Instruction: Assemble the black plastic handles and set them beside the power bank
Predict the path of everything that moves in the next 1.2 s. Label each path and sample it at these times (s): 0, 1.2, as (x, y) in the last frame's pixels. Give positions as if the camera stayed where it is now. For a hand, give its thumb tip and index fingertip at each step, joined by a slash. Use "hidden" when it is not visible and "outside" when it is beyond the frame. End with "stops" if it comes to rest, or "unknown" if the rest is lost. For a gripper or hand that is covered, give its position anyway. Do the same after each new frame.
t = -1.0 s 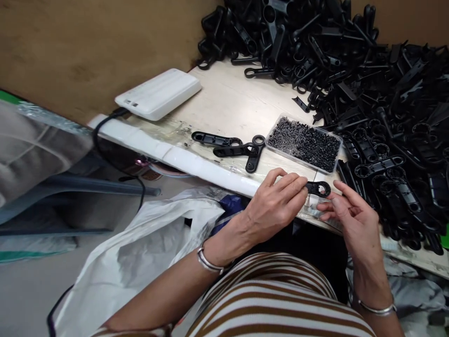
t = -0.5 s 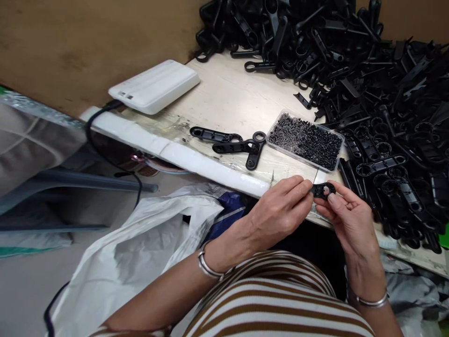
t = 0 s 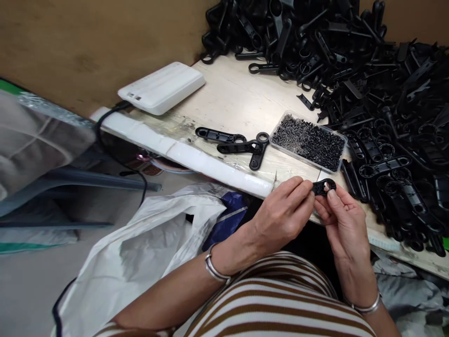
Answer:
black plastic ring-ended handle: (318, 188) (294, 188)
left hand: (312, 203)/(315, 202) (289, 168)/(288, 175)
right hand: (327, 189)/(328, 183) (331, 158)/(326, 157)

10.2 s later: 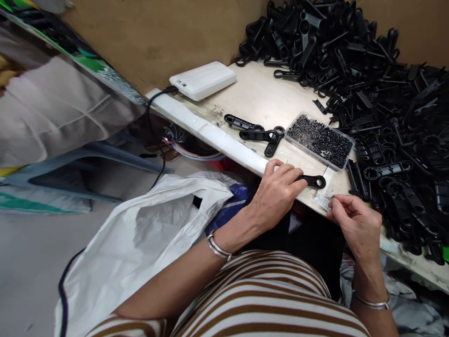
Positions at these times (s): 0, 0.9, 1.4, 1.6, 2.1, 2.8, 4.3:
black plastic ring-ended handle: (309, 181) (313, 187) (311, 186) (310, 186) (309, 181) (319, 184) hidden
left hand: (301, 181)/(303, 187) (309, 193)/(308, 196) (309, 192)/(308, 197) (310, 193)/(308, 197) (307, 191)/(306, 199) (310, 195)/(319, 199) (274, 151)/(271, 153)
right hand: (333, 200)/(331, 201) (324, 194)/(322, 196) (325, 191)/(321, 197) (325, 191)/(321, 197) (327, 193)/(321, 201) (330, 192)/(339, 179) (380, 152)/(369, 134)

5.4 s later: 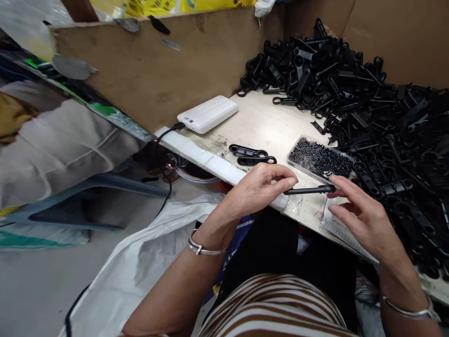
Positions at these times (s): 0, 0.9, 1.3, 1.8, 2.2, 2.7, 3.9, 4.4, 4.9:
black plastic ring-ended handle: (309, 190) (323, 200) (325, 201) (322, 202) (329, 205) (326, 207) (318, 210) stops
left hand: (295, 180)/(296, 188) (320, 201)/(322, 200) (318, 204)/(321, 202) (320, 206)/(323, 200) (321, 210)/(329, 205) (320, 216)/(324, 213) (319, 214)/(325, 198) (323, 220)/(324, 200) (323, 216)/(327, 208)
right hand: (336, 204)/(331, 181) (340, 200)/(333, 192) (341, 202)/(334, 193) (345, 203)/(337, 194) (333, 208)/(335, 195) (331, 210)/(334, 200) (332, 217)/(335, 203) stops

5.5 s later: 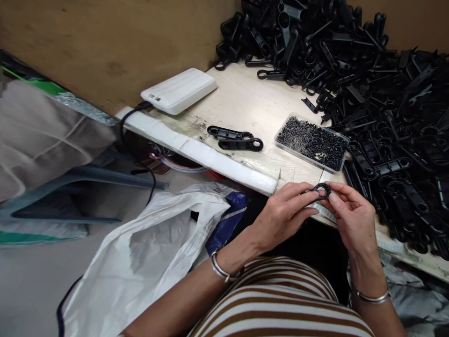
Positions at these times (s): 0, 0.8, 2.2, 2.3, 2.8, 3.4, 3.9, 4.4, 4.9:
black plastic ring-ended handle: (314, 192) (313, 194) (312, 190) (318, 195) (205, 120) (197, 112) stops
black plastic ring-ended handle: (241, 144) (241, 144) (241, 144) (241, 144) (241, 144) (246, 143) (288, 170) (306, 185) (314, 190)
black plastic ring-ended handle: (229, 134) (229, 134) (229, 134) (229, 134) (229, 134) (237, 135) (279, 163) (294, 166) (280, 163)
left hand: (315, 208)/(322, 196) (312, 200)/(316, 193) (320, 200)/(319, 190) (318, 201)/(320, 193) (199, 125)/(206, 115) (234, 140)/(241, 137) (281, 168)/(281, 173) (299, 176)/(296, 188) (316, 197)/(311, 188)

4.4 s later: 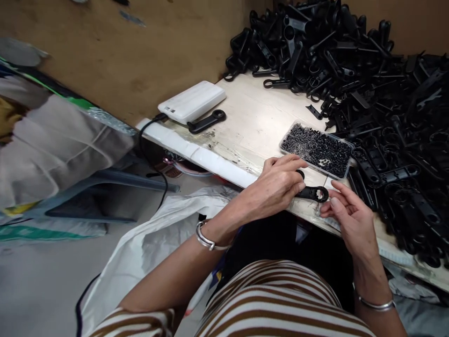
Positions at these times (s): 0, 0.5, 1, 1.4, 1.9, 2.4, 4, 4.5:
black plastic ring-ended handle: (310, 193) (318, 197) (322, 202) (319, 206) (320, 202) (320, 198) (311, 198) (311, 198)
black plastic ring-ended handle: (298, 173) (284, 171) stops
left hand: (303, 184)/(300, 195) (320, 205)/(315, 195) (321, 208)/(319, 201) (316, 214)/(322, 206) (317, 211)/(316, 201) (308, 205)/(307, 202) (293, 139)/(296, 151) (295, 143)/(296, 153)
right hand: (330, 199)/(330, 183) (334, 195)/(331, 186) (329, 205)/(327, 189) (327, 215)/(320, 196) (333, 206)/(328, 188) (330, 199)/(328, 187) (323, 162)/(321, 163) unknown

